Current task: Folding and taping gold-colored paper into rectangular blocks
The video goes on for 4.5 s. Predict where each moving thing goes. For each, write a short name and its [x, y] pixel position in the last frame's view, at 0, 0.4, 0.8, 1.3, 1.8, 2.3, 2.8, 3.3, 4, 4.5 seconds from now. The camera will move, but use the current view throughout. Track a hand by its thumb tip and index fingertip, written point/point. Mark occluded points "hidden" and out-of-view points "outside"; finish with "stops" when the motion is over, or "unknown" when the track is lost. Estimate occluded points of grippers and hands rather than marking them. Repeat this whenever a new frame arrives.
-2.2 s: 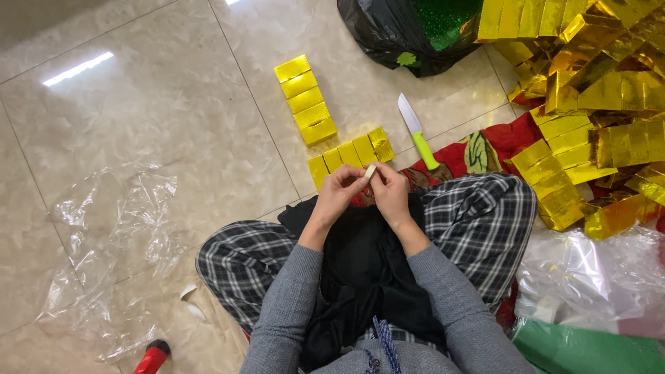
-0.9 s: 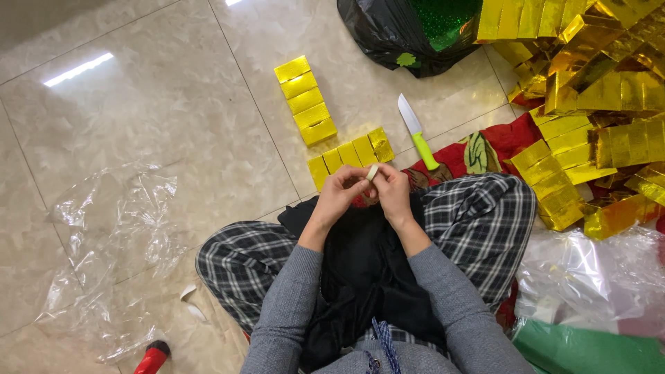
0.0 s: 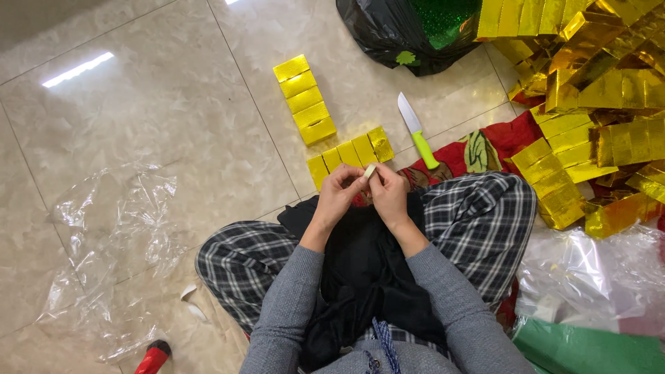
small roll of clear tape: [369, 171] [370, 171] [368, 171] [370, 171] [368, 171] [368, 172] [369, 172] [370, 172] [368, 172] [355, 167]

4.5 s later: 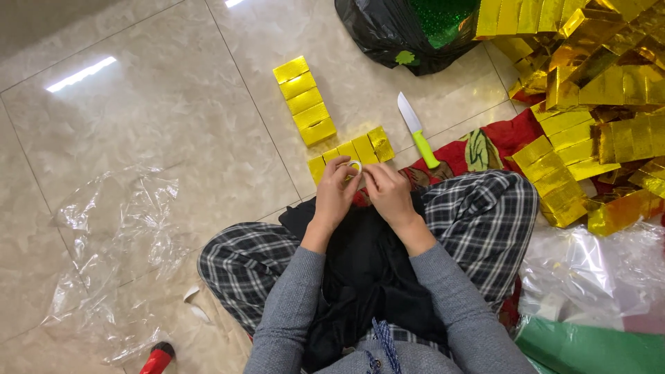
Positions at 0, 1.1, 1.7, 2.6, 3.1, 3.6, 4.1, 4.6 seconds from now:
small roll of clear tape: [354, 168] [349, 194] hidden hidden hidden hidden hidden hidden
left hand: [359, 177]/[356, 175] [355, 182]/[356, 180] [355, 184]/[355, 183] [316, 180]/[312, 185] [314, 174]/[309, 179] stops
right hand: [366, 170]/[362, 167] [357, 176]/[359, 180] [354, 183]/[354, 180] [389, 149]/[389, 149] [395, 136]/[395, 137] [387, 142]/[389, 142] [374, 150]/[382, 143] [376, 150]/[382, 146]

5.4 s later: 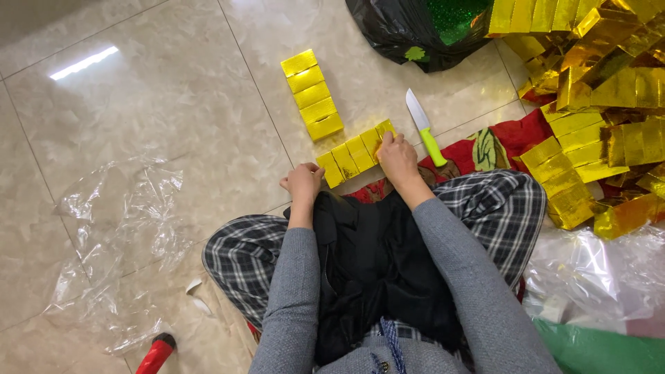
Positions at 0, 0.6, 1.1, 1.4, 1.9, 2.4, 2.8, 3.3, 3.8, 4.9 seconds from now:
knife with lime-green handle: [425, 128] [425, 128] [425, 128] [425, 128] [425, 128] [414, 125] [346, 177] [342, 175] [343, 174] [381, 130]
gold paper block: [357, 154] [356, 154] [359, 152] [361, 149] [362, 145] [361, 135] [360, 133] [361, 133] [364, 133] [328, 136]
left hand: [325, 169]/[320, 174] [323, 169]/[319, 172] [324, 168]/[319, 171] [326, 165]/[319, 169] [328, 164]/[324, 167] [331, 165]/[328, 165] [329, 165]/[330, 165] [329, 168]/[332, 167] [330, 167]/[332, 167] [274, 180]/[266, 187]
right hand: [384, 146]/[390, 143] [384, 146]/[391, 140] [387, 142]/[398, 136] [383, 137]/[395, 127] [389, 132]/[397, 123] [406, 148]/[417, 125] [346, 187]/[353, 184] [342, 183]/[350, 184] [343, 184]/[351, 185] [363, 129]/[367, 132]

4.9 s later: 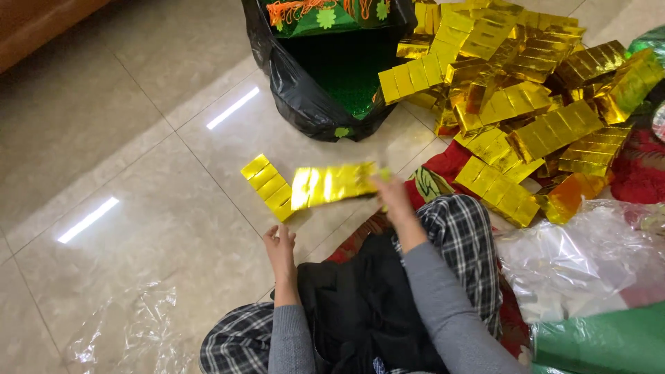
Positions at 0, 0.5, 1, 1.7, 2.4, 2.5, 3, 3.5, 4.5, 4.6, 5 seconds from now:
knife with lime-green handle: [384, 177] [448, 152] [391, 173] [378, 179] [409, 162] [414, 156] [406, 153] [377, 171] [337, 202] stops
gold paper block: [269, 187] [298, 143] [346, 160] [347, 172] [347, 172] [347, 172] [350, 174] [355, 162] stops
left hand: [284, 223]/[276, 229] [309, 178]/[287, 168] [331, 178]/[320, 165] [359, 200]/[367, 187] [343, 194]/[342, 180] [332, 187]/[328, 178] [315, 182]/[312, 186] [326, 188]/[326, 190] [323, 195]/[327, 191] stops
right hand: [367, 176]/[371, 178] [429, 150]/[418, 164] [382, 179]/[385, 184] [359, 199]/[367, 188] [380, 173]/[393, 162] [390, 164]/[402, 155] [388, 162]/[396, 155] [373, 173]/[374, 158] [337, 212]/[345, 208] stops

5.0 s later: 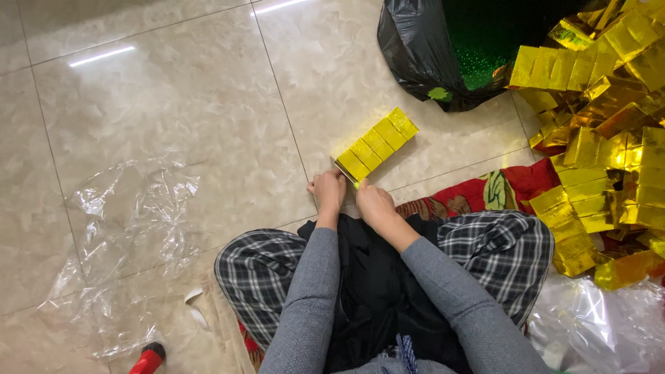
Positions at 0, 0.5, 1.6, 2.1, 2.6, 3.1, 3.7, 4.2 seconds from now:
knife with lime-green handle: [355, 183] [354, 177] [467, 153] [466, 161] [474, 162] [459, 165] [445, 165] [439, 174]
gold paper block: [377, 145] [384, 142] [378, 159] [381, 164] [386, 162] [375, 163] [382, 159] [383, 157]
left hand: [343, 177]/[346, 174] [343, 173]/[345, 172] [336, 151]/[328, 150] [339, 156]/[333, 154] [342, 158]/[337, 156] [331, 154]/[322, 153] [349, 154]/[333, 152] [345, 157]/[330, 156]
right hand: [359, 191]/[367, 187] [358, 187]/[363, 186] [440, 158]/[442, 151] [438, 169]/[440, 166] [445, 167]/[447, 168] [436, 168]/[436, 172] [432, 166]/[431, 171] [434, 176]/[445, 161]

